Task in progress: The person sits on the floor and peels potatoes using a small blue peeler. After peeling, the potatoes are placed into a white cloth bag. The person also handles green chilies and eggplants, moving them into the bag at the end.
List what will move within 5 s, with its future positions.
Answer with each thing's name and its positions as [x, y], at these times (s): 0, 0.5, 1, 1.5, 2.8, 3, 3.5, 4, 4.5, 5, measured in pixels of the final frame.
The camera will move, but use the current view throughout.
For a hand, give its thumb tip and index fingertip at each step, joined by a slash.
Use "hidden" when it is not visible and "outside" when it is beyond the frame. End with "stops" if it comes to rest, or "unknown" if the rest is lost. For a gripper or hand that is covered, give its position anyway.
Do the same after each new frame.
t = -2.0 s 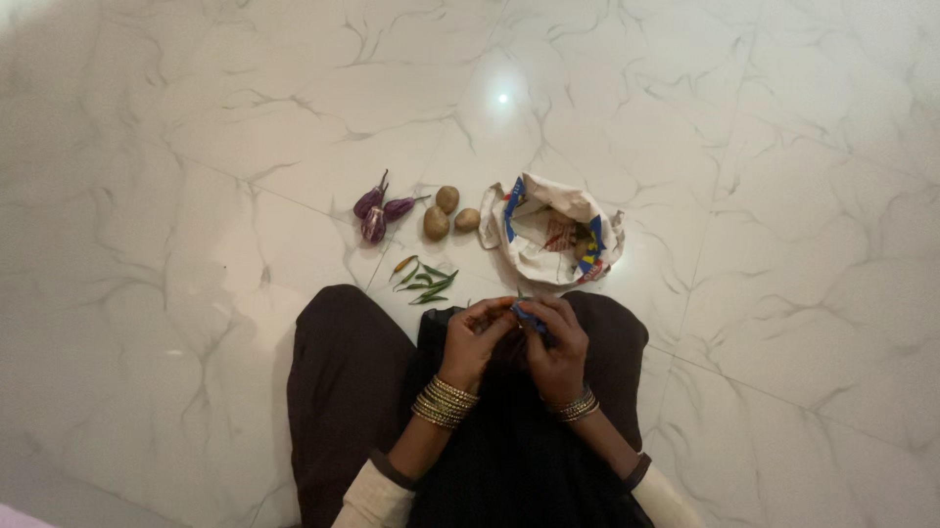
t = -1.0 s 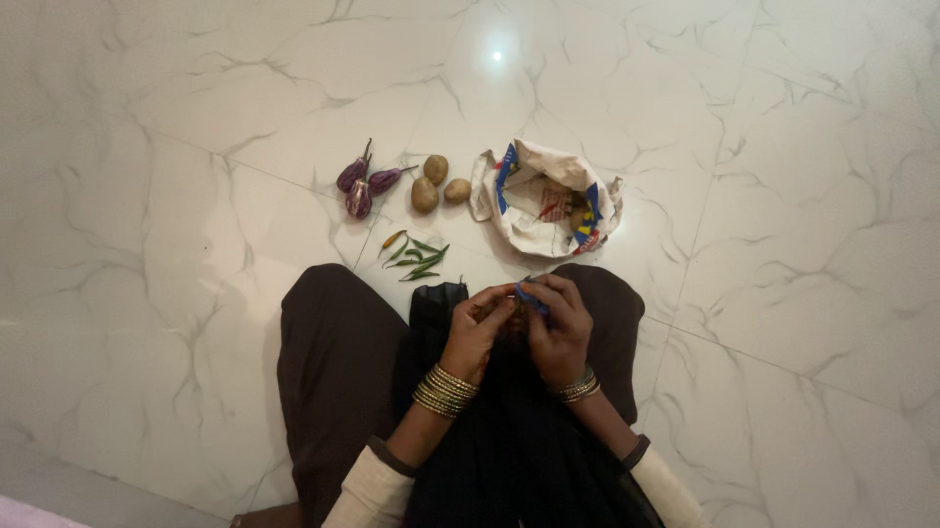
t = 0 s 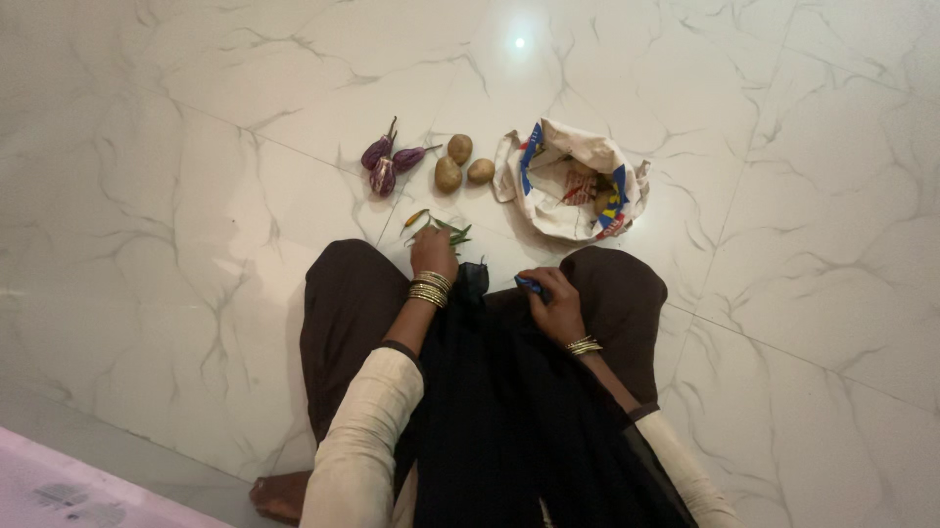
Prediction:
small blue peeler: [529, 285] [518, 295] [549, 269] [601, 242] [525, 273] [531, 270] [526, 276] [529, 279] [543, 271] [539, 269]
small red chili: [571, 191] [571, 191] [571, 191] hidden [512, 262] [513, 268] [516, 261] [527, 260] [527, 274] [528, 273]
left hand: [452, 243]/[451, 235] [525, 311]/[526, 293] [514, 290]/[502, 286] [573, 209]/[573, 201] [510, 273]/[515, 256] [512, 278]/[517, 260] [509, 275]/[514, 258] [516, 269]/[523, 255] [525, 283]/[528, 265] [525, 283]/[528, 265]
right hand: [529, 287]/[523, 272] [524, 297]/[513, 282] [540, 270]/[542, 256] [591, 239]/[595, 227] [526, 272]/[523, 256] [527, 271]/[526, 255] [529, 278]/[524, 262] [536, 284]/[527, 261] [541, 272]/[538, 255] [540, 271]/[536, 253]

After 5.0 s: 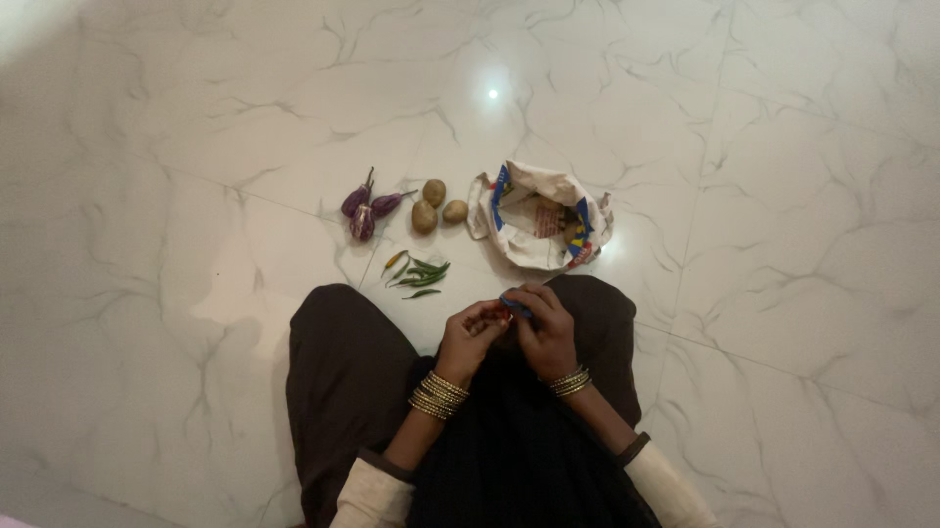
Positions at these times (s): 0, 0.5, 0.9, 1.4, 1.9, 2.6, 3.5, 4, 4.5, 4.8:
small blue peeler: [515, 307] [514, 311] [516, 310] [588, 264] [604, 250] [580, 243] [524, 280] [498, 312] [529, 289] [538, 287]
small red chili: [504, 312] [432, 289] [428, 279] [422, 266] stops
large potato: hidden hidden hidden hidden hidden hidden [505, 276] [496, 293] [513, 291] [511, 304]
left hand: [505, 321]/[507, 303] [442, 291]/[441, 281] [423, 264]/[421, 261] [556, 246]/[558, 232] [578, 209]/[583, 200] [548, 226]/[544, 226] [493, 263]/[504, 257] [476, 281]/[498, 269] [500, 283]/[520, 269] [499, 284]/[520, 278]
right hand: [517, 308]/[511, 292] [509, 311]/[505, 298] [511, 311]/[509, 299] [577, 261]/[593, 246] [594, 244]/[602, 239] [576, 238]/[583, 231] [530, 286]/[526, 264] [517, 326]/[503, 303] [538, 300]/[530, 279] [536, 289]/[532, 269]

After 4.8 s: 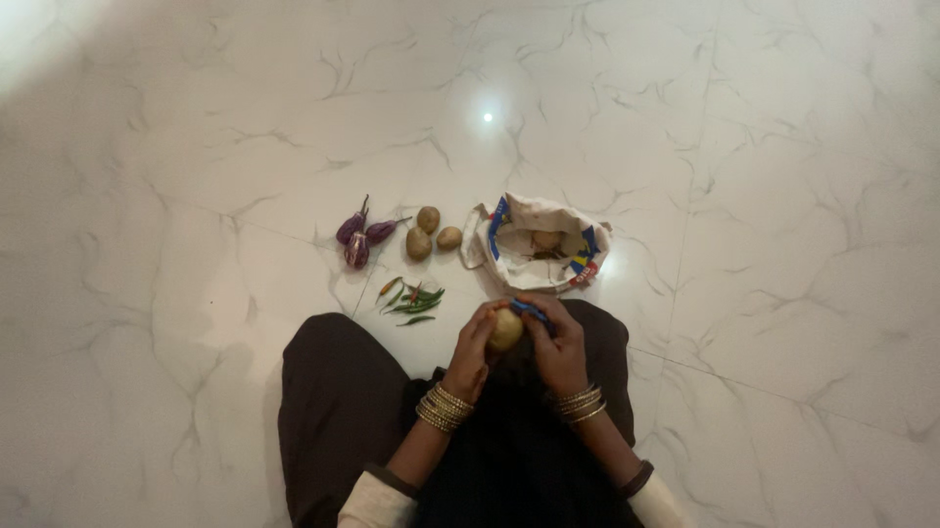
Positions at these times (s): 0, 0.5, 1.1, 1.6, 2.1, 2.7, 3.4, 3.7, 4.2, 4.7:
small blue peeler: [529, 311] [517, 305] [519, 314] [514, 324] [509, 313] [508, 320] [490, 323] [508, 305] [524, 315] [510, 328]
large potato: [504, 327] [496, 318] [490, 330] [488, 323] [490, 328] [486, 323] [481, 309] [485, 321] [496, 333] [484, 330]
left hand: [491, 308]/[511, 301] [481, 324]/[501, 292] [484, 314]/[497, 305] [471, 306]/[487, 301] [479, 308]/[488, 301] [474, 303]/[485, 304] [457, 295]/[487, 297] [469, 299]/[493, 299] [489, 317]/[503, 318] [464, 310]/[488, 307]
right hand: [527, 313]/[522, 293] [523, 323]/[510, 303] [514, 316]/[507, 300] [514, 329]/[507, 310] [516, 324]/[505, 305] [508, 324]/[502, 307] [496, 338]/[481, 319] [510, 315]/[501, 294] [518, 315]/[514, 297] [505, 326]/[501, 309]

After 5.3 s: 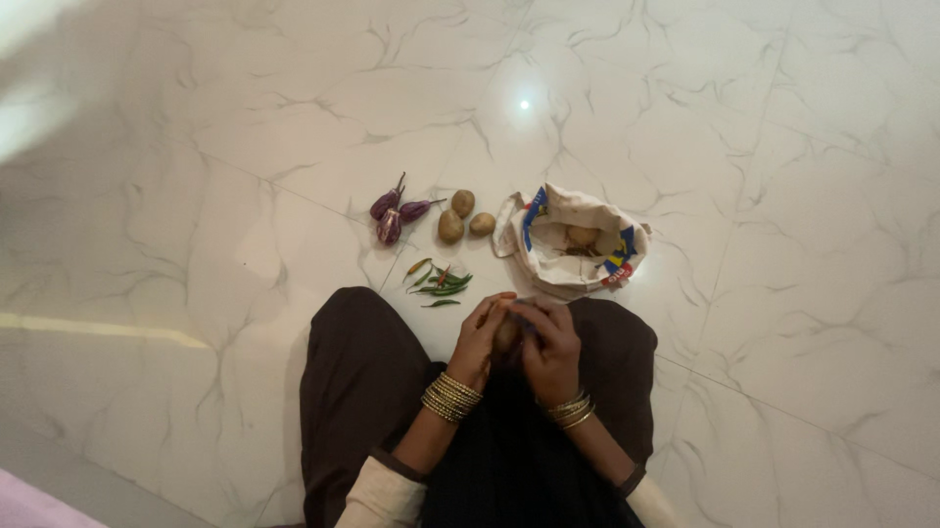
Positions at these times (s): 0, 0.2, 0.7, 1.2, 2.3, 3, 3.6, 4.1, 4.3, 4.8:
small blue peeler: [523, 311] [502, 325] [534, 321] [517, 327] [515, 320] [534, 323] [543, 321] [549, 314] [545, 311] [520, 311]
large potato: [505, 330] [493, 310] [500, 316] [501, 315] [499, 315] [505, 312] [511, 314] [515, 318] [513, 317] [507, 306]
left hand: [499, 300]/[513, 295] [475, 291]/[493, 286] [481, 292]/[497, 292] [486, 295]/[505, 296] [482, 294]/[510, 298] [490, 295]/[512, 289] [497, 300]/[509, 283] [503, 306]/[510, 297] [501, 305]/[505, 304] [494, 305]/[500, 290]
right hand: [526, 328]/[516, 305] [510, 343]/[494, 323] [525, 317]/[524, 299] [518, 331]/[511, 310] [520, 335]/[511, 313] [525, 318]/[524, 303] [531, 312]/[531, 297] [539, 307]/[541, 291] [540, 310]/[540, 293] [528, 333]/[515, 312]

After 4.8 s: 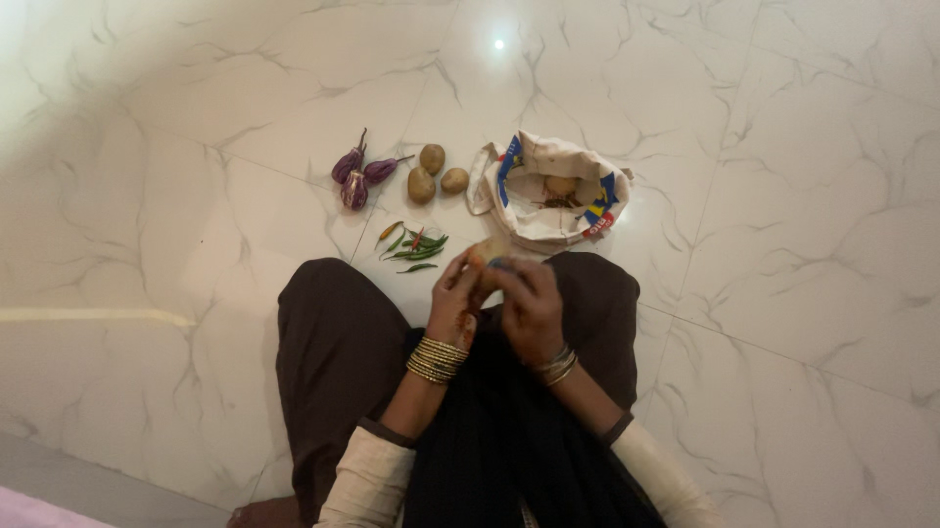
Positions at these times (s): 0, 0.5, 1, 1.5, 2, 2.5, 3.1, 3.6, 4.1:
small blue peeler: [501, 267] [511, 262] [508, 275] [500, 267] [492, 270] [479, 274] [490, 292] [508, 225] [528, 217]
large potato: [489, 263] [485, 271] [477, 278] [476, 278] [472, 265] [471, 260] [462, 272] [479, 218] [461, 207]
white cloth bag: [558, 191] [558, 191] [558, 191] [558, 191] [558, 191] [558, 191] [558, 191] [576, 188] [577, 188]
left hand: [475, 262]/[481, 247] [471, 264]/[479, 244] [458, 258]/[471, 256] [464, 258]/[472, 259] [457, 241]/[469, 249] [443, 247]/[473, 243] [436, 253]/[458, 243] [493, 229]/[477, 201] [477, 232]/[473, 192]
right hand: [510, 288]/[495, 268] [508, 264]/[503, 247] [499, 270]/[496, 251] [497, 268]/[491, 249] [494, 277]/[488, 257] [490, 292]/[472, 275] [481, 289]/[478, 269] [506, 227]/[503, 212] [525, 216]/[525, 203]

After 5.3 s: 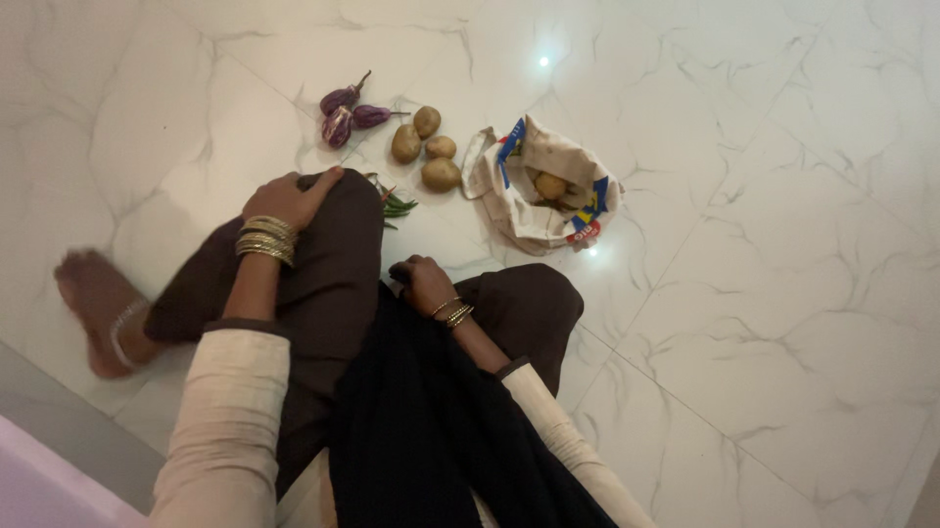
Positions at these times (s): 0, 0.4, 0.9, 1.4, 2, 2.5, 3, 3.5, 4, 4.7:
small blue peeler: [399, 273] [402, 280] [403, 278] [398, 281] [395, 282] [398, 280] [397, 279] [400, 282] [426, 267] [470, 241]
left hand: [340, 175]/[302, 194] [343, 170]/[307, 171] [303, 160]/[286, 162] [251, 183]/[239, 183] [190, 211]/[132, 167] [177, 209]/[106, 169] [189, 233]/[144, 197] [195, 224]/[136, 190] [202, 229]/[191, 204] [470, 201]/[470, 190]
right hand: [402, 281]/[391, 273] [406, 288]/[395, 280] [403, 289]/[396, 280] [405, 287]/[394, 281] [407, 288]/[393, 278] [409, 288]/[394, 277] [406, 285]/[393, 275] [408, 288]/[397, 278] [398, 302]/[379, 295] [466, 247]/[466, 227]

